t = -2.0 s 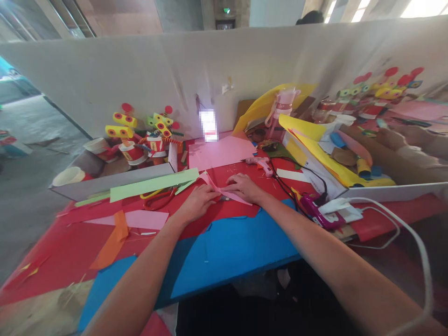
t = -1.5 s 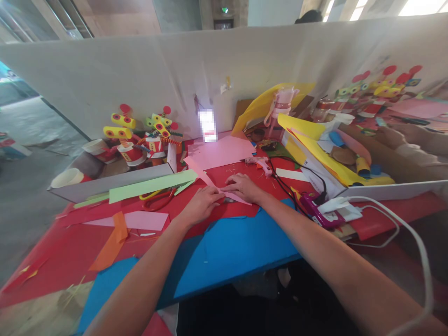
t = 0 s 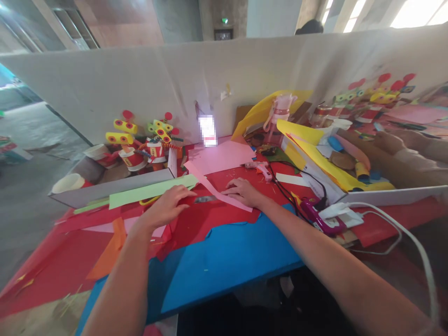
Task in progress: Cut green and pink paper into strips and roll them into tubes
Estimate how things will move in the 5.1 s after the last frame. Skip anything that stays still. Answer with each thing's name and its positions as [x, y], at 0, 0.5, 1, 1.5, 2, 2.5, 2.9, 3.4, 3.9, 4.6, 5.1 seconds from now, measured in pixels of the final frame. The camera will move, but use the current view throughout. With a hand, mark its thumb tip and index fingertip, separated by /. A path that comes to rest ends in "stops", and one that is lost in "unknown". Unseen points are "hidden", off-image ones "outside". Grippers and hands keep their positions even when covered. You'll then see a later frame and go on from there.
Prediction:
pink paper strip, creased lengthwise: [215, 192] [217, 194] [251, 205] [250, 197] [218, 193] [250, 189] [249, 196] [220, 189] [221, 196] [248, 195] [250, 198]
flat pink paper strip: [234, 203] [211, 190] [212, 191] stops
red utility knife: [197, 200] [178, 202] [159, 204] stops
left hand: [190, 204]/[199, 198] [182, 188]/[188, 185] [207, 187]/[209, 186] [201, 182]/[203, 182] [208, 189]/[213, 191] [204, 185]/[205, 189] [209, 186]/[211, 188] [207, 188]/[211, 182] [211, 189]/[211, 191] stops
right hand: [228, 194]/[222, 193] [210, 200]/[213, 185] [210, 196]/[204, 178] [215, 185]/[220, 195] [211, 193]/[215, 191] [220, 188]/[211, 178] [217, 189]/[213, 192] [217, 184]/[219, 191] [212, 189]/[213, 195] [211, 191]/[215, 193] [213, 189]/[217, 193]

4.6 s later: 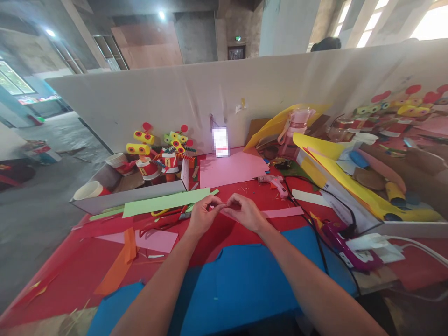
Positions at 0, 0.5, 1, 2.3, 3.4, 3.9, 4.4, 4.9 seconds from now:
left hand: [225, 204]/[223, 206] [226, 204]/[225, 205] [226, 204]/[225, 206] [222, 202]/[223, 204] [227, 202]/[226, 204] [222, 200]/[220, 192] [223, 200]/[223, 201] [224, 201]/[225, 201]

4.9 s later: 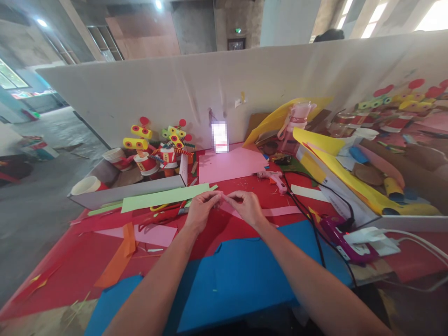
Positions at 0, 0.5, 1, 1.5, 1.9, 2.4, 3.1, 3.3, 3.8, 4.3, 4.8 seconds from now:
pink paper strip, creased lengthwise: [265, 212] [264, 212] [262, 212] [261, 210] [262, 211] [233, 204] [232, 203] [233, 202] [228, 200] stops
left hand: [223, 196]/[224, 196] [214, 191]/[214, 193] [214, 191]/[213, 194] [212, 191]/[211, 196] [211, 190]/[211, 193] [220, 195]/[219, 197] [212, 192]/[211, 193] [210, 189]/[211, 192] [218, 193]/[217, 198] [217, 192]/[215, 196] [215, 192]/[213, 194]
right hand: [225, 198]/[222, 200] [224, 201]/[222, 199] [225, 201]/[222, 205] [226, 199]/[229, 204] [226, 197]/[233, 204] [225, 198]/[224, 203] [225, 199]/[225, 205] [225, 198]/[225, 205] [224, 200]/[223, 199] [223, 200]/[222, 204] [224, 200]/[223, 205]

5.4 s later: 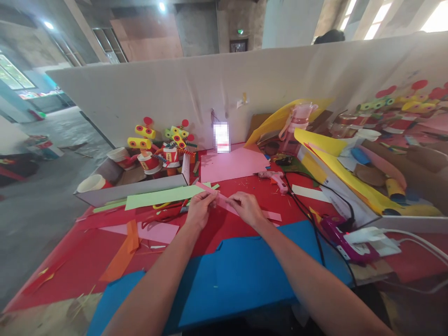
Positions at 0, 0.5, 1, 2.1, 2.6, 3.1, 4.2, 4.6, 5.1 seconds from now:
left hand: [220, 192]/[218, 195] [203, 186]/[200, 186] [225, 195]/[225, 198] [226, 195]/[225, 198] [221, 193]/[219, 197] [222, 193]/[220, 195] [226, 195]/[225, 198] [227, 196]/[226, 195] [226, 195]/[224, 200]
right hand: [226, 200]/[227, 207] [226, 202]/[224, 208] [225, 197]/[223, 202] [227, 198]/[226, 203] [227, 199]/[226, 194] [228, 196]/[234, 202] [229, 197]/[229, 200] [227, 199]/[224, 198] [227, 197]/[225, 201]

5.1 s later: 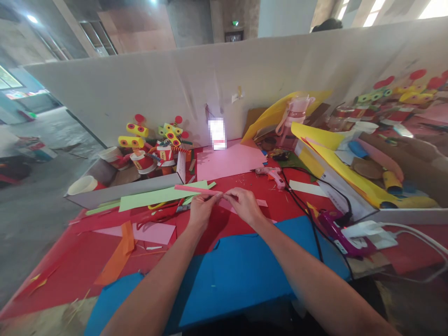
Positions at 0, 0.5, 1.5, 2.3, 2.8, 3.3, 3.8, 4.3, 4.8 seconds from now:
pink paper strip, creased lengthwise: [221, 194] [211, 190] [198, 185] [195, 184] [209, 189] [210, 189] [211, 193] [207, 190] [208, 190]
left hand: [222, 194]/[220, 198] [212, 189]/[211, 193] [195, 185]/[194, 187] [193, 183]/[192, 184] [216, 189]/[217, 192] [215, 189]/[217, 191] [224, 195]/[224, 196] [221, 193]/[220, 199] [223, 194]/[221, 201]
right hand: [224, 195]/[222, 199] [224, 196]/[224, 190] [231, 188]/[232, 189] [234, 185]/[239, 190] [221, 196]/[220, 194] [224, 194]/[223, 197] [224, 196]/[222, 200] [224, 197]/[220, 200] [222, 197]/[219, 202]

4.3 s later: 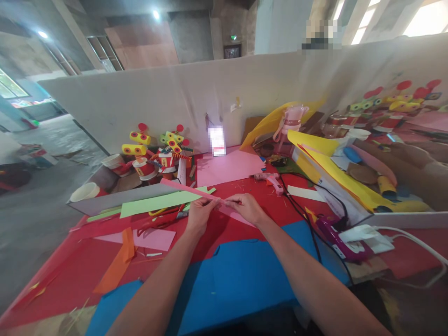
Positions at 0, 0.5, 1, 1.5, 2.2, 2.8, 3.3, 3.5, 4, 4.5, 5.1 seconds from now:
pink paper strip, creased lengthwise: [208, 196] [208, 196] [204, 195] [199, 193] [196, 193] [196, 193] [192, 194] [186, 197] [186, 196] [189, 195] [183, 195]
left hand: [221, 199]/[220, 204] [223, 200]/[221, 206] [217, 197]/[215, 202] [211, 195]/[209, 201] [208, 193]/[205, 197] [208, 193]/[206, 199] [223, 200]/[222, 201] [220, 198]/[220, 202] [218, 197]/[216, 198] [224, 199]/[223, 202] [215, 196]/[214, 198]
right hand: [224, 202]/[221, 205] [222, 203]/[219, 208] [224, 201]/[225, 209] [227, 200]/[226, 208] [227, 199]/[230, 202] [228, 197]/[233, 201] [224, 200]/[223, 203] [224, 200]/[222, 202] [227, 198]/[224, 198] [222, 200]/[221, 203] [227, 198]/[227, 202]

